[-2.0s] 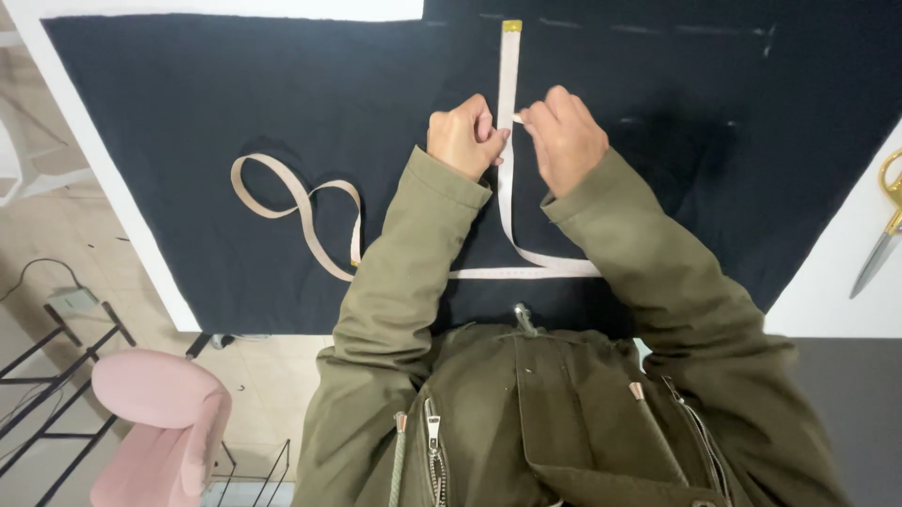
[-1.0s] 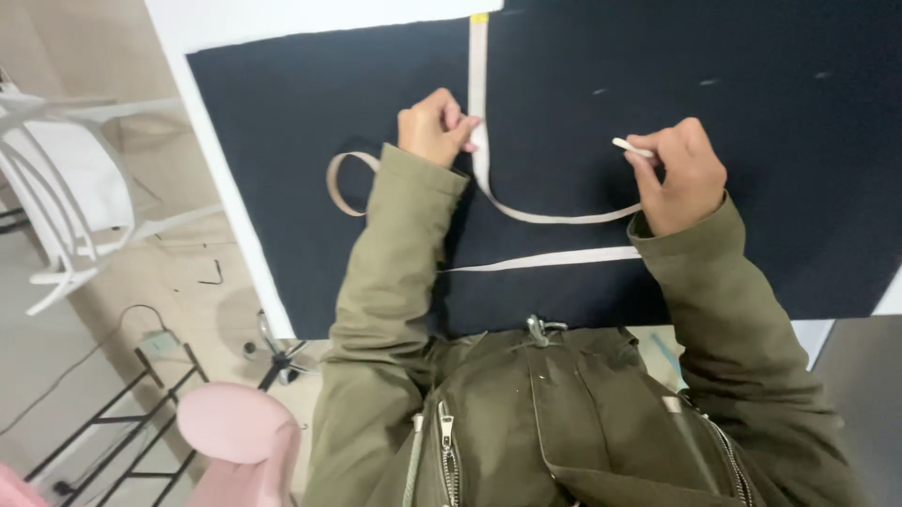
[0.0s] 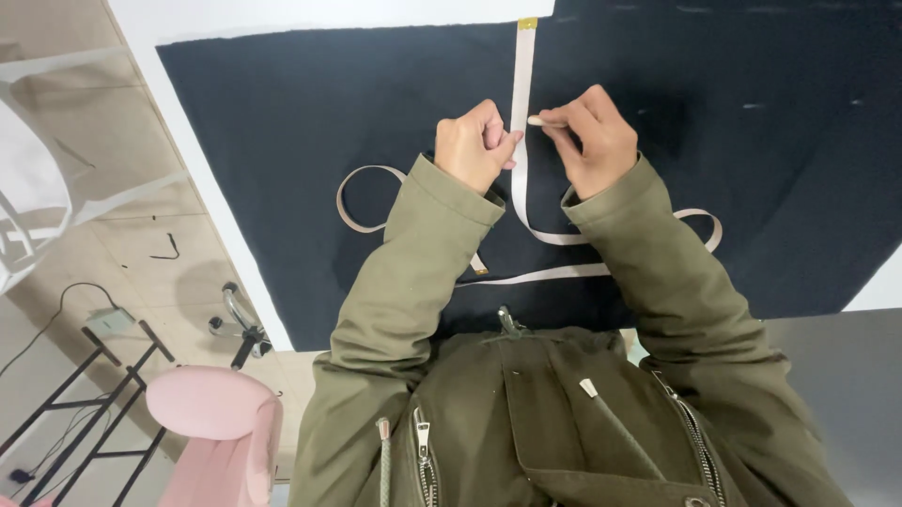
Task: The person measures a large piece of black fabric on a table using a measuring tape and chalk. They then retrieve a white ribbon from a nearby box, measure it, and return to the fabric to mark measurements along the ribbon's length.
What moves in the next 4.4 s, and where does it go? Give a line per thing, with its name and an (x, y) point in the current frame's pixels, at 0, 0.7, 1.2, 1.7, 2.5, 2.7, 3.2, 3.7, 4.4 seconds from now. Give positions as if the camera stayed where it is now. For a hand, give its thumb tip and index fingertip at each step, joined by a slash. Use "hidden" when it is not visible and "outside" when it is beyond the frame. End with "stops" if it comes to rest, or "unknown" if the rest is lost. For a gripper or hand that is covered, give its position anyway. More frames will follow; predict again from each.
pale pink measuring tape: (523, 220) (523, 220) (434, 212) (434, 213) (434, 215) (427, 215) (364, 220) stops
white chalk stick: (540, 121) (583, 115) (581, 138) (448, 141) (433, 134) (468, 132) (442, 144) (384, 144) (338, 140)
left hand: (520, 131)/(486, 144) (517, 132)/(486, 147) (416, 146)/(386, 163) (419, 143)/(385, 161) (421, 140)/(389, 158) (407, 147)/(376, 163) (330, 152)/(293, 173) (334, 148)/(303, 168) (341, 147)/(306, 164)
right hand: (548, 125)/(550, 113) (596, 129)/(591, 122) (584, 146)/(592, 140) (460, 140)/(460, 133) (445, 134)/(444, 135) (475, 136)/(480, 137) (446, 145)/(453, 141) (389, 145)/(395, 141) (347, 141)/(348, 139)

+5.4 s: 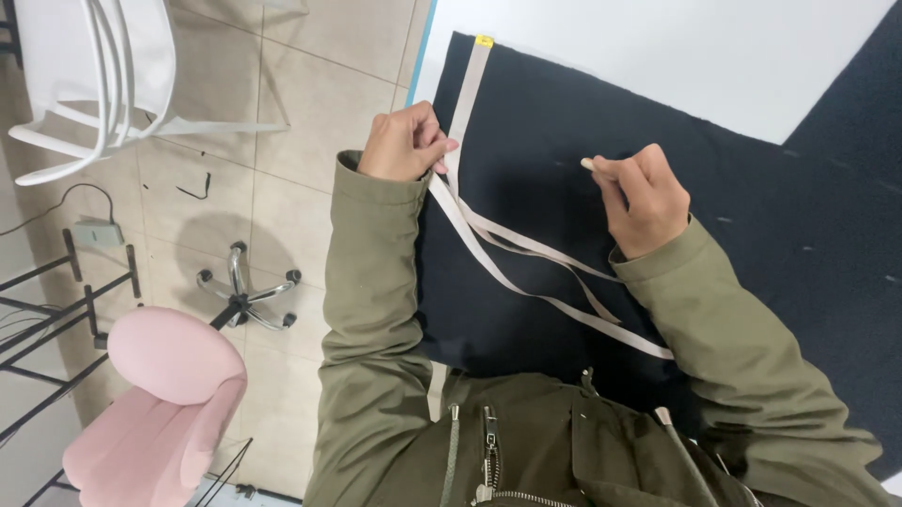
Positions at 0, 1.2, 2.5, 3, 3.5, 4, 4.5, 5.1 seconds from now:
pale pink measuring tape: (467, 214) (453, 212) (605, 300) (894, 473) outside outside outside outside
white chalk stick: (589, 165) (467, 134) (598, 345) (829, 427) hidden hidden hidden hidden
left hand: (453, 140)/(425, 147) (458, 137)/(436, 139) (467, 268)/(490, 233) (763, 459)/(806, 455) (744, 406)/(785, 371) (798, 381)/(832, 347) (869, 272)/outside (763, 211)/(783, 168)
right hand: (594, 169)/(601, 162) (474, 141)/(484, 141) (601, 354)/(606, 346) (821, 435)/(823, 426) outside outside outside outside

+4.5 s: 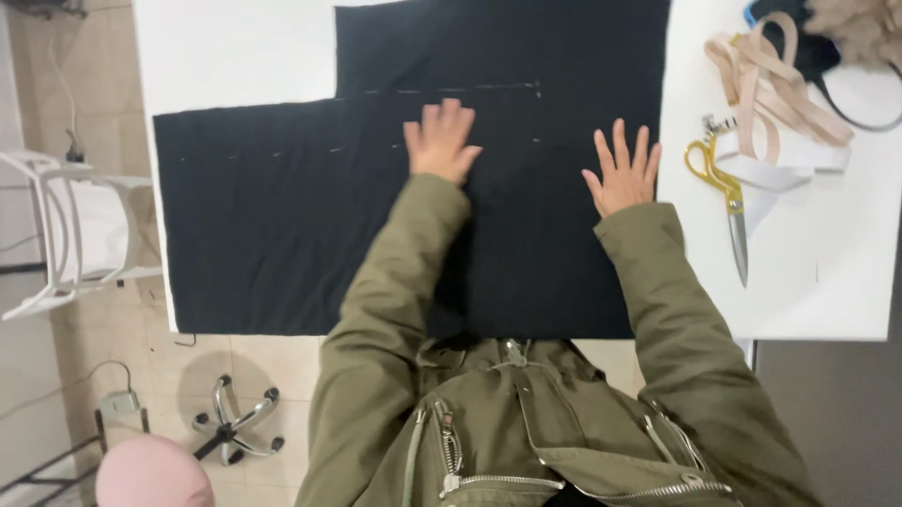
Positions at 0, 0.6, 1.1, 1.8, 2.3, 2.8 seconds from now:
gold-handled scissors: (730, 201) (730, 201) (610, 244) (429, 307) (99, 478) outside
left hand: (479, 152)/(467, 112) (381, 142)/(362, 112) (399, 157)/(365, 121) (357, 356)/(313, 319) (188, 428)/(183, 419) (82, 313)/(85, 306)
right hand: (583, 173)/(599, 132) (714, 207)/(740, 197) unknown

